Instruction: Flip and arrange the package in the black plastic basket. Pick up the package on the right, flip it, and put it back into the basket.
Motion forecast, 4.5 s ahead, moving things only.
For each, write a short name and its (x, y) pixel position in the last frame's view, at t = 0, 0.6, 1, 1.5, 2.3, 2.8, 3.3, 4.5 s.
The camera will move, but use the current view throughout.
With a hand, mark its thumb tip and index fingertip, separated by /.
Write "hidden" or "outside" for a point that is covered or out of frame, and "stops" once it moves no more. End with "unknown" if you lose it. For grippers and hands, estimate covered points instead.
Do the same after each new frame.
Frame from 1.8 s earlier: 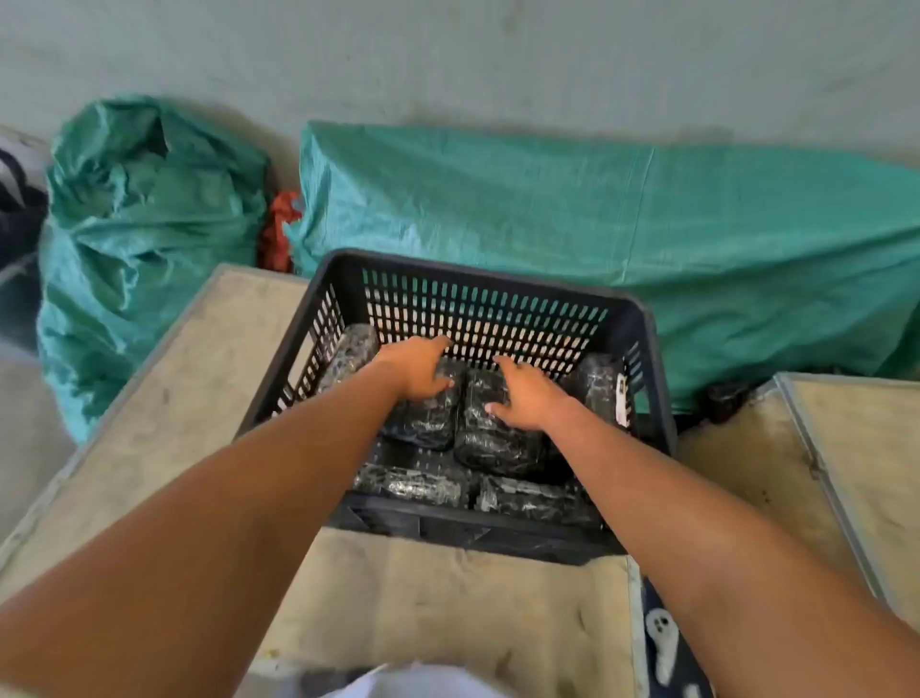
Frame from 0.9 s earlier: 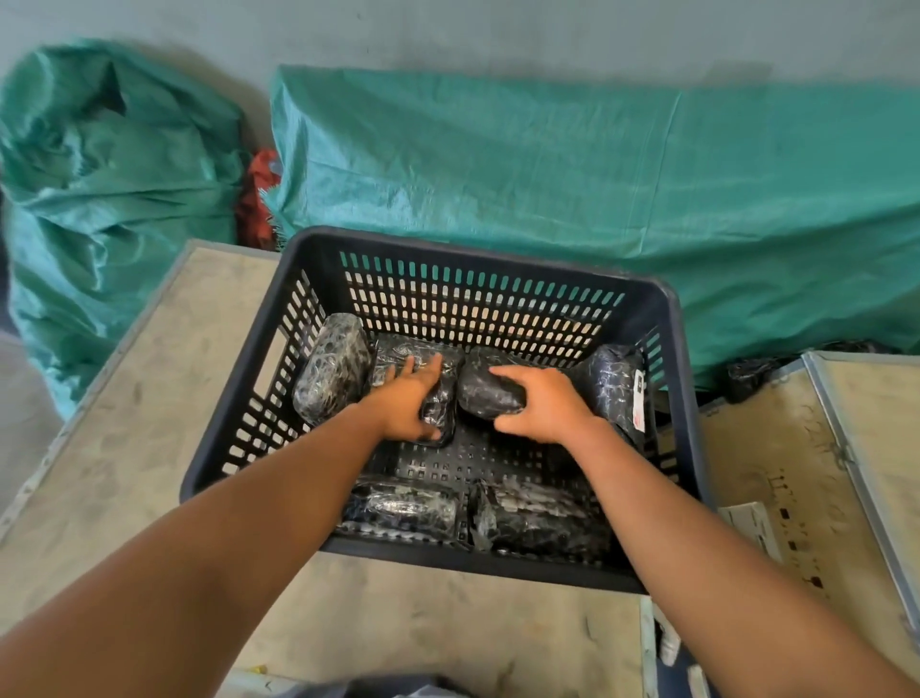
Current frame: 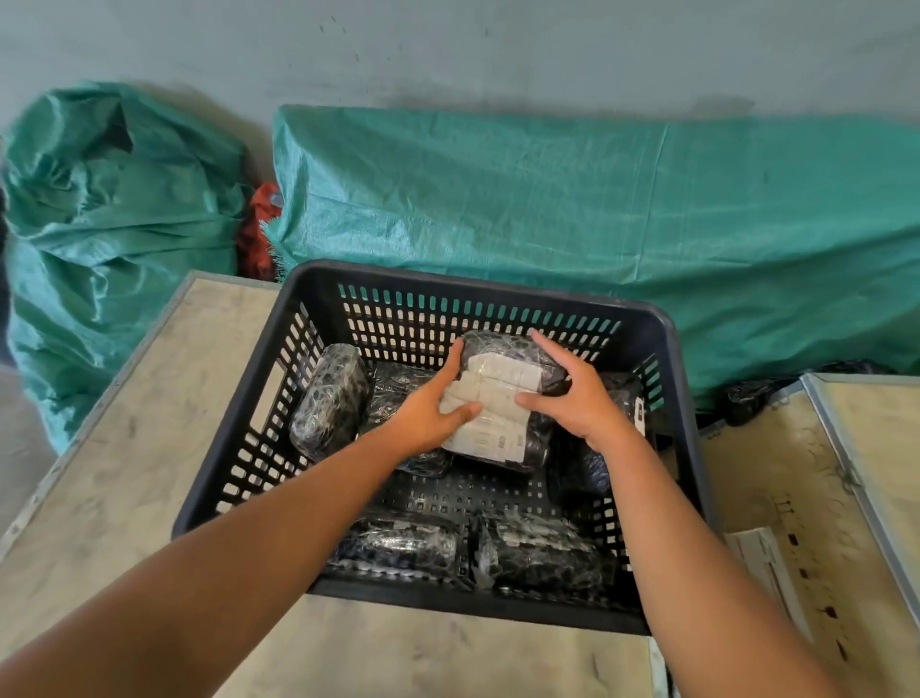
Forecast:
black wrapped package with white label: (500, 403) (505, 433) (503, 436) (503, 477) stops
dark gray mailer package with white label: (614, 417) (614, 417) (614, 417) (574, 441) (585, 402) (537, 398) (512, 399) (498, 461)
left hand: (483, 406)/(460, 338) (482, 463)/(474, 391) (477, 464)/(471, 404) (472, 472)/(472, 409) (566, 475)/(550, 380) (477, 371)/(466, 299) (499, 400)/(496, 353) (523, 492)/(536, 483)
right hand: (513, 398)/(528, 333) (529, 446)/(527, 368) (513, 420)/(516, 384) (549, 431)/(577, 385) (616, 360)/(624, 351) (548, 434)/(620, 349) (514, 441)/(551, 366) (564, 575)/(542, 535)

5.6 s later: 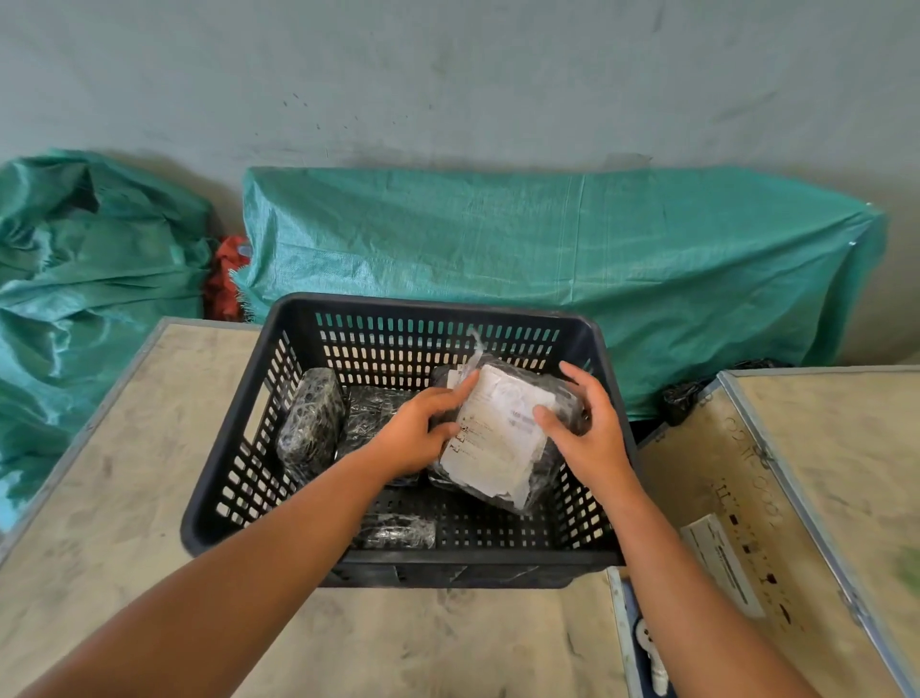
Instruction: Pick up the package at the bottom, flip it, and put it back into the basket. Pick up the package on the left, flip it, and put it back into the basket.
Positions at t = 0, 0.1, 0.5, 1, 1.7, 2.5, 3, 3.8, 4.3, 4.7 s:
black wrapped package with white label: (503, 435) (499, 424) (487, 399) (487, 405) stops
black wrapped package with white label: (377, 425) (377, 425) (377, 425) (377, 425) (377, 425) (377, 427) (354, 426) (365, 426) (362, 399) (362, 411)
left hand: (454, 423)/(475, 372) (451, 417)/(473, 378) (450, 419)/(447, 374) (454, 447)/(450, 387) (286, 420)/(271, 364) (246, 450)/(243, 387) (249, 448)/(247, 389) (335, 411)/(341, 402) (350, 387)/(366, 366) (365, 444)/(371, 369)
right hand: (536, 409)/(555, 366) (528, 420)/(559, 371) (483, 437)/(501, 371) (495, 463)/(514, 392) (444, 439)/(454, 383) (398, 476)/(351, 421) (371, 435)/(355, 387) (436, 373)/(409, 338) (395, 414)/(412, 357) (394, 427)/(403, 373)

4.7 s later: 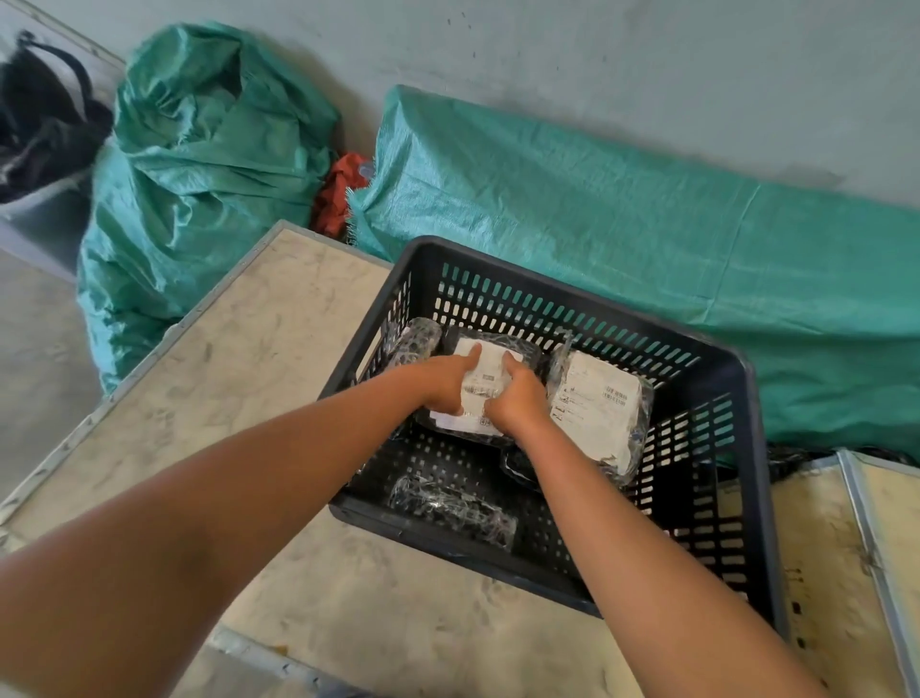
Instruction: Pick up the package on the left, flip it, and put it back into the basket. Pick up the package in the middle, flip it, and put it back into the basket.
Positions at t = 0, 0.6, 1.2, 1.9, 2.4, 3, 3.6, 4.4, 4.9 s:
black wrapped package with white label: (479, 386) (472, 402) (461, 402) (460, 442) stops
black bubble-wrapped package with white label: (411, 347) (411, 347) (411, 347) (403, 384) (457, 391) (510, 390) (498, 359) (475, 384) (480, 388)
left hand: (456, 413)/(480, 337) (441, 416)/(451, 386) (465, 346)/(472, 305) (368, 359)/(372, 311) (371, 363)/(368, 314) (454, 379)/(486, 334) (456, 355)/(481, 314) (443, 427)/(453, 347) (461, 415)/(469, 360)
right hand: (488, 404)/(509, 350) (490, 437)/(496, 415) (464, 421)/(482, 396) (398, 403)/(423, 360) (490, 378)/(489, 336) (587, 353)/(569, 314) (501, 388)/(536, 329) (493, 410)/(507, 359) (499, 447)/(495, 408)

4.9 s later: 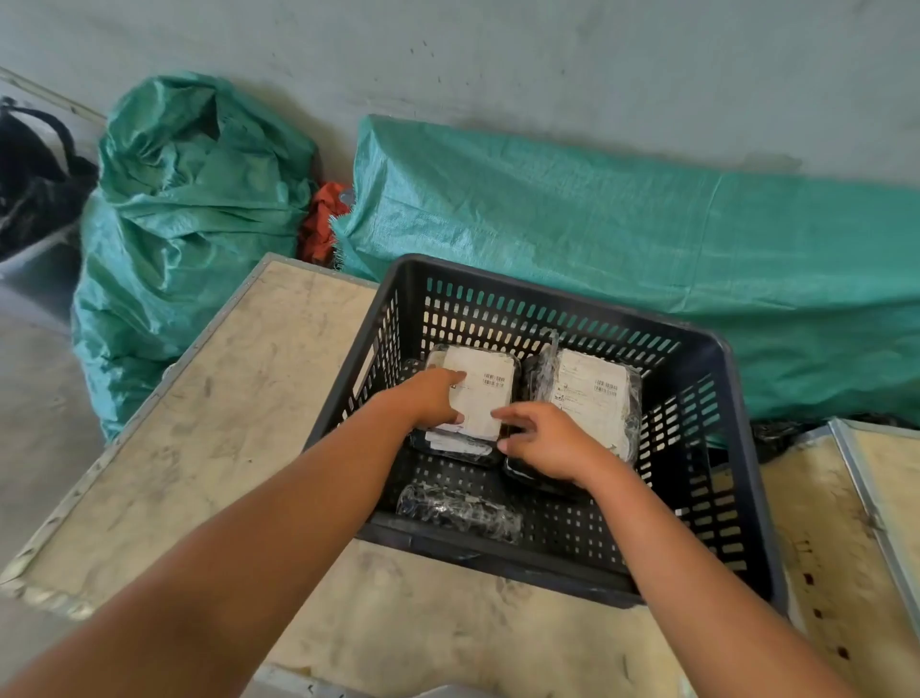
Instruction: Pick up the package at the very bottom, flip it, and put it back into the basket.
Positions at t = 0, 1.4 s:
black bubble-wrapped package with white label: (473, 393) (440, 440)
black wrapped package with white label: (460, 512) (496, 402)
left hand: (458, 422)/(462, 369) (455, 406)/(457, 317)
right hand: (497, 448)/(490, 412) (550, 400)/(551, 380)

